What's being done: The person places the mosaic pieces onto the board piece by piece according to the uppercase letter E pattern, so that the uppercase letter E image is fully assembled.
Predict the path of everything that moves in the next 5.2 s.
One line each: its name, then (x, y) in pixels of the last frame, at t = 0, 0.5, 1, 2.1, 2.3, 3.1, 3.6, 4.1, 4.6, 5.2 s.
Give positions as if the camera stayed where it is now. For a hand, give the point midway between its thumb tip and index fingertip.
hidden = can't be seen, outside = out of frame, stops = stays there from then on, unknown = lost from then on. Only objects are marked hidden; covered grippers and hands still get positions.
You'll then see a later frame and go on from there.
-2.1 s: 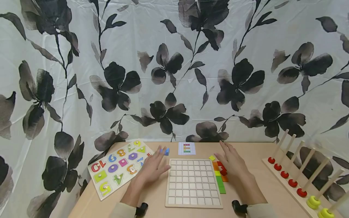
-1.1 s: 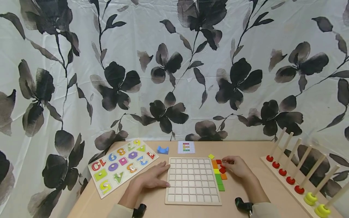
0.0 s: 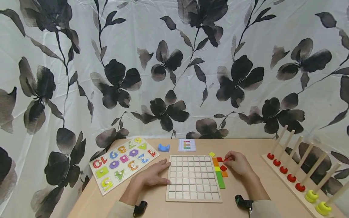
red square mosaic tile: (225, 162) (224, 148) (206, 147) (186, 161) (186, 162) stops
right hand: (224, 160) (223, 148) (205, 149) (184, 163) (184, 165) (186, 157) (201, 147) (211, 152) (219, 162) (220, 168)

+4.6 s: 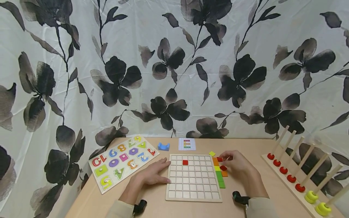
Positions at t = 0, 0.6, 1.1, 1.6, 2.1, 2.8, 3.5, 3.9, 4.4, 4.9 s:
red square mosaic tile: (223, 168) (223, 167) (223, 168) (224, 165) (209, 151) (194, 155) (191, 160) stops
right hand: (219, 162) (221, 168) (222, 169) (222, 164) (209, 152) (194, 157) (191, 161) stops

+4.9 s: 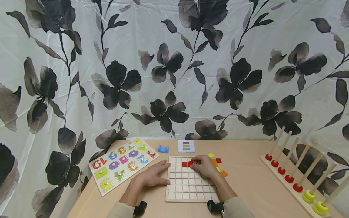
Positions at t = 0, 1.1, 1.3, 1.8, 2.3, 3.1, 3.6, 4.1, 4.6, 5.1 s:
red square mosaic tile: (219, 160) (219, 160) (219, 160) (219, 160) (219, 160) (219, 159) (219, 154) (212, 151) (202, 154) (197, 161)
right hand: (190, 164) (207, 151) (209, 151) (213, 153) (217, 158) (219, 161) (217, 157) (211, 152) (201, 156) (196, 163)

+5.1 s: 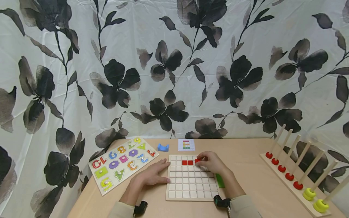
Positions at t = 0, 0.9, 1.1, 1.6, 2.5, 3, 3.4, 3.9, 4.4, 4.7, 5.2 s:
yellow square mosaic tile: (211, 153) (211, 153) (211, 153) (211, 153) (211, 153) (211, 152) (211, 152) (212, 152) (212, 153) (211, 149) (199, 147)
right hand: (196, 162) (194, 164) (194, 162) (202, 153) (212, 153) (210, 153) (211, 154) (213, 153) (214, 151) (211, 147) (199, 147)

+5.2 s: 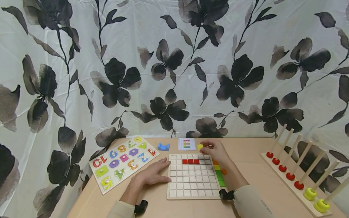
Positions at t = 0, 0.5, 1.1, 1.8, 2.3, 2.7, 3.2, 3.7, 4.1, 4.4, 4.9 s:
yellow square mosaic tile: (200, 147) (195, 149) (188, 158) (186, 165) stops
right hand: (200, 147) (194, 150) (188, 159) (185, 168) (184, 168) (184, 169) (184, 169) (185, 166) (192, 155) (202, 150) (211, 152)

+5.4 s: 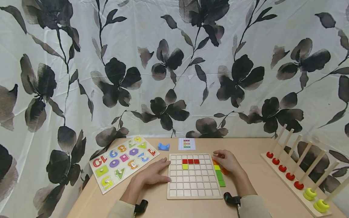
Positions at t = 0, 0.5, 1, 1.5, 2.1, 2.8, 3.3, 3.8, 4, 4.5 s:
orange square mosaic tile: (214, 159) (215, 158) (215, 158) (215, 158) (212, 152) (199, 153) (192, 159) (187, 167) (187, 170) (186, 172)
right hand: (213, 156) (214, 158) (214, 159) (214, 158) (212, 151) (199, 155) (191, 160) (186, 169) (186, 172) (185, 173)

